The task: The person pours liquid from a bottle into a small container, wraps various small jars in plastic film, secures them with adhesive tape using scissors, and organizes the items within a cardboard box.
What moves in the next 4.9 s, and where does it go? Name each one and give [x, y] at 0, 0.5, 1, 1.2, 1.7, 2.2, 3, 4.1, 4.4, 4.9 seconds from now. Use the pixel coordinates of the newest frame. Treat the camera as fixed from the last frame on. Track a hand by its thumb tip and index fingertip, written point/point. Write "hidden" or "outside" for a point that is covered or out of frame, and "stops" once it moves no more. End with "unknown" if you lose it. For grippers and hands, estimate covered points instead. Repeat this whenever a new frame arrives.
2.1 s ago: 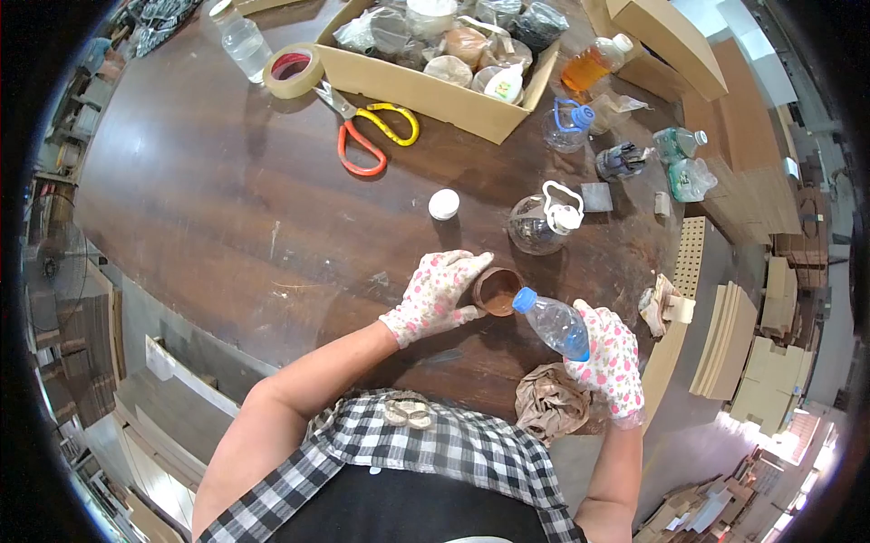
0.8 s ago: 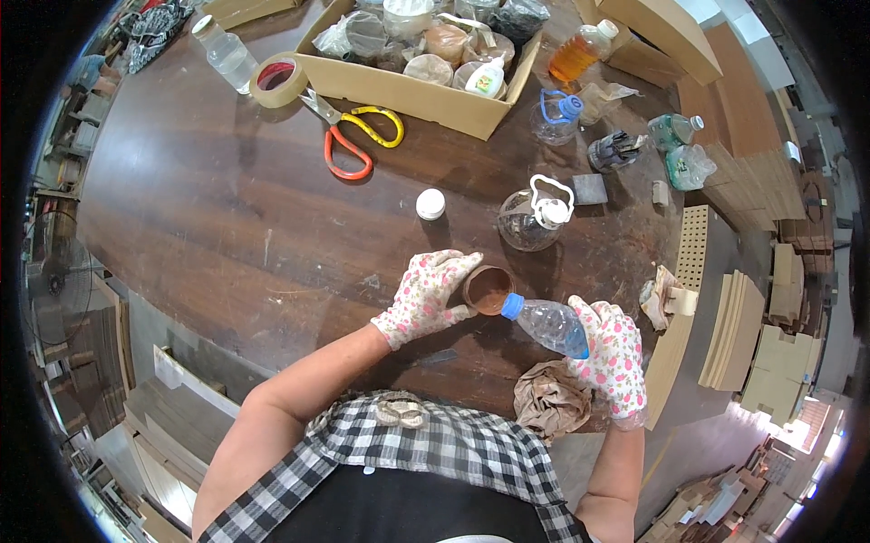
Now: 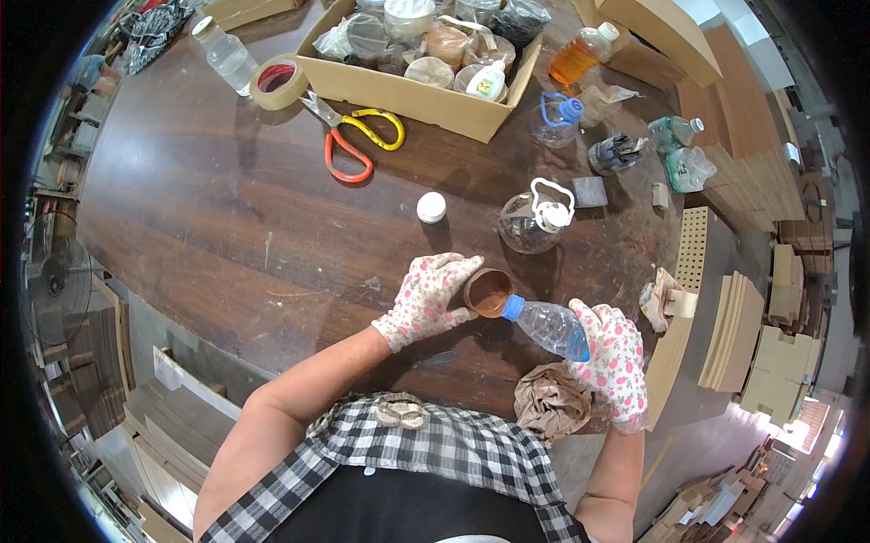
clear water bottle with blue cap and blue label: [552, 324] [554, 322] [664, 243] [663, 221] stops
stained clear plastic film: hidden hidden hidden hidden hidden hidden [359, 17] [398, 21] [409, 14] [496, 255]
black marker pen: hidden hidden hidden hidden hidden hidden hidden [388, 95] [411, 225] [411, 225]
left hand: [472, 314]/[476, 261] [474, 312]/[475, 262] [460, 312]/[469, 261] [468, 312]/[473, 263] [462, 314]/[467, 263] [350, 38]/[344, 19] [352, 23]/[370, 15] outside [360, 4]/[361, 10] [455, 313]/[459, 306]

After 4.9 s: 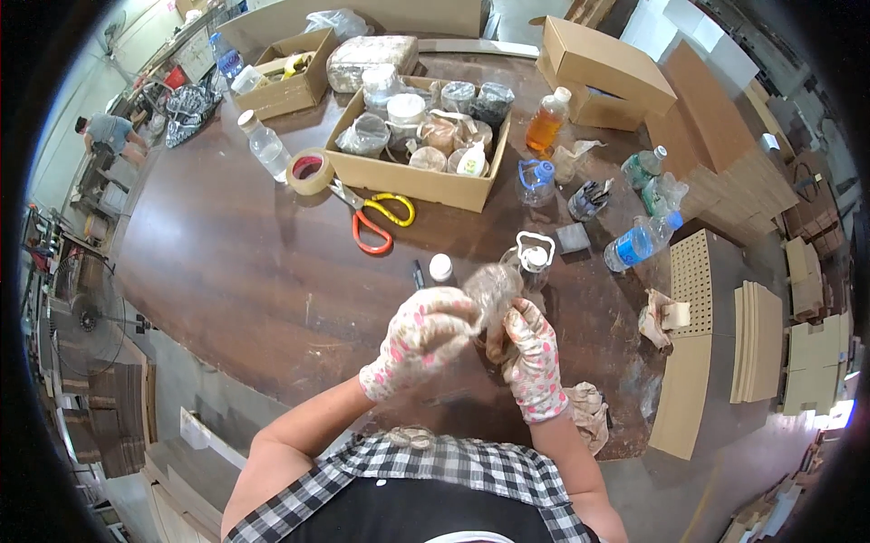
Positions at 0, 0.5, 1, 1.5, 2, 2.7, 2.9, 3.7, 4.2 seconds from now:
stained clear plastic film: [491, 292] [473, 375] [487, 383] [480, 388] [496, 343] [496, 341] [496, 340] [498, 346] [490, 344]
left hand: [462, 339]/[464, 332] [452, 364]/[460, 356] [449, 374]/[461, 356] [458, 390]/[465, 373] [471, 333]/[474, 332] [482, 329]/[479, 326] [483, 330]/[478, 324] [498, 327]/[492, 326] [485, 317]/[480, 327]
right hand: [507, 317]/[499, 301] [497, 370]/[488, 355] [531, 368]/[510, 353] [507, 388]/[502, 365] [520, 337]/[518, 328] [516, 329]/[515, 327] [516, 328]/[515, 327] [514, 331]/[517, 324] [512, 324]/[511, 325]

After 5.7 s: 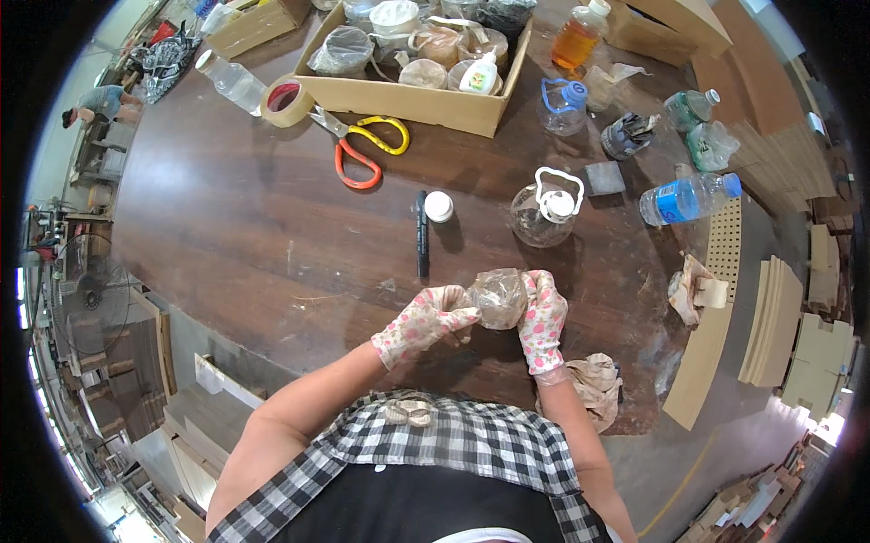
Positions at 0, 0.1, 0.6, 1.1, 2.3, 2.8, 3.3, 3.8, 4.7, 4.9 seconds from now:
stained clear plastic film: [498, 299] [494, 302] [499, 297] [498, 292] [499, 292] [501, 296] [508, 301] [514, 295] stops
left hand: [476, 312]/[473, 315] [475, 316]/[470, 318] [478, 318]/[481, 311] [480, 325]/[480, 320] [491, 333]/[498, 261] [492, 331]/[496, 265] [496, 332]/[505, 275] [498, 315]/[518, 283] [492, 320]/[512, 276] [491, 319]/[516, 281]
right hand: [526, 277]/[525, 279] [526, 278]/[525, 279] [536, 279]/[535, 278] [508, 313]/[510, 317] [512, 306]/[516, 308] [517, 302]/[523, 304] [529, 305]/[535, 294] [546, 303]/[542, 290] [528, 307]/[523, 316] [526, 312]/[520, 314]

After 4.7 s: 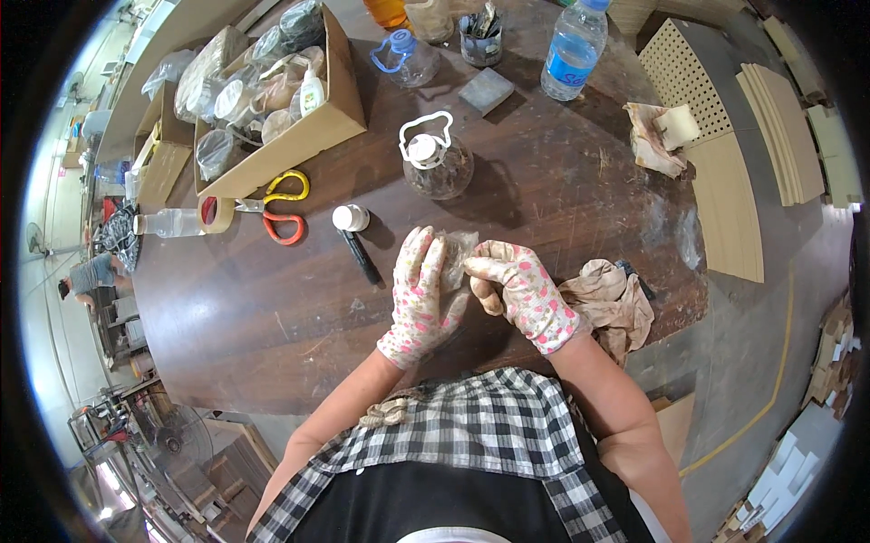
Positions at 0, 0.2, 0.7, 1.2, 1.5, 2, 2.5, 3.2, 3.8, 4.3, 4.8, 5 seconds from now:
stained clear plastic film: [458, 258] [459, 256] [463, 255] [463, 259] [469, 263] [471, 264] [470, 266] [469, 264] [460, 254] [452, 252] [440, 239] [429, 220]
left hand: [459, 287]/[441, 239] [460, 286]/[446, 241] [463, 284]/[447, 240] [466, 285]/[453, 245] [466, 286]/[455, 246] [465, 289]/[456, 246] [468, 290]/[461, 250] [466, 289]/[453, 242] [463, 293]/[450, 256] [457, 291]/[431, 249] [418, 272]/[411, 247] [406, 239]/[402, 217]
right hand: [472, 258]/[474, 270] [473, 264]/[471, 269] [481, 274]/[480, 279] [477, 272]/[477, 275] [489, 275]/[494, 289] [484, 281]/[483, 285] [485, 289]/[477, 299] [484, 281]/[480, 288] [478, 260]/[481, 280] [471, 256]/[477, 281] [457, 252]/[459, 269] [460, 237]/[460, 233]

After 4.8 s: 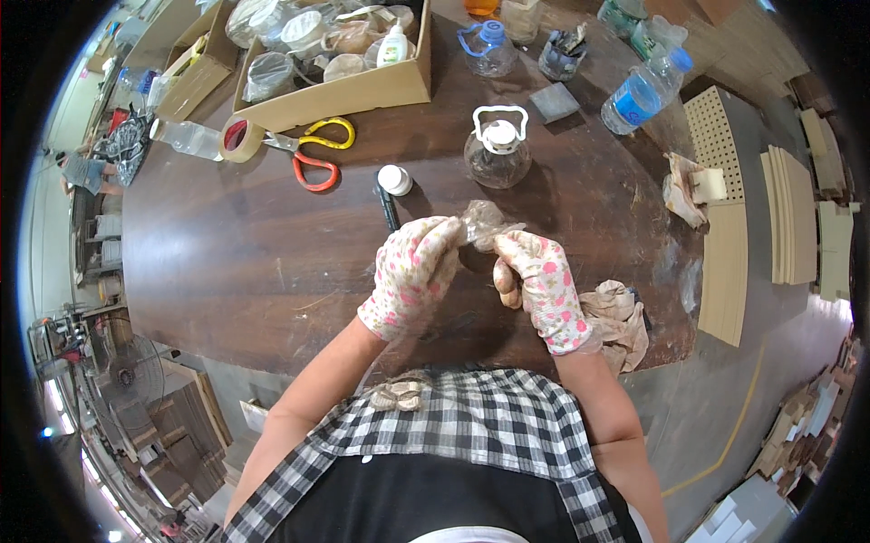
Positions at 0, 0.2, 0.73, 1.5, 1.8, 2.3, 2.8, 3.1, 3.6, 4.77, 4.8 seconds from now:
stained clear plastic film: [484, 224] [478, 203] [469, 198] [484, 190] [481, 172] [479, 212] [487, 228] [492, 230] [464, 201] [478, 296] [478, 291]
left hand: [451, 250]/[456, 224] [447, 215]/[451, 193] [450, 182]/[451, 166] [462, 181]/[452, 158] [439, 138]/[425, 105] [454, 165]/[445, 111] [478, 224]/[485, 188] [473, 228]/[475, 217] [441, 198]/[441, 157] [447, 298]/[458, 289] [447, 293]/[457, 282]
right hand: [498, 240]/[495, 257] [506, 226]/[505, 223] [497, 188]/[498, 178] [511, 175]/[511, 170] [515, 151]/[518, 146] [487, 190]/[496, 143] [496, 189]/[498, 183] [508, 188]/[506, 184] [527, 212]/[535, 178] [507, 297]/[506, 288] [507, 290]/[506, 282]

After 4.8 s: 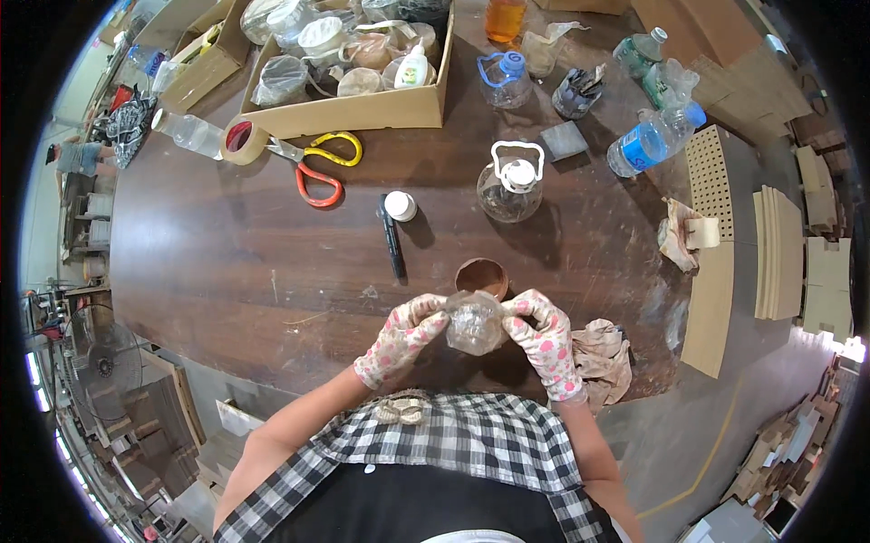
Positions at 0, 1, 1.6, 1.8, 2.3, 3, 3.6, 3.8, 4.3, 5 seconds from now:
stained clear plastic film: [474, 322] [478, 287] [478, 289] [476, 290] [474, 287] [474, 282] [469, 281] [471, 281] [473, 278] [480, 296]
left hand: [444, 322]/[455, 311] [445, 271]/[452, 274] [456, 311]/[462, 314] [458, 315]/[463, 316] [452, 311]/[459, 309] [449, 306]/[449, 307] [444, 304]/[446, 304] [448, 302]/[449, 302] [440, 280]/[450, 275] [470, 271]/[463, 278]
right hand: [503, 323]/[503, 315] [509, 267]/[506, 273] [512, 269]/[509, 276] [511, 270]/[510, 277] [512, 274]/[508, 281] [492, 256]/[493, 268] [501, 293]/[498, 302] [497, 303]/[497, 304] [505, 299]/[507, 299] [505, 279]/[510, 287]

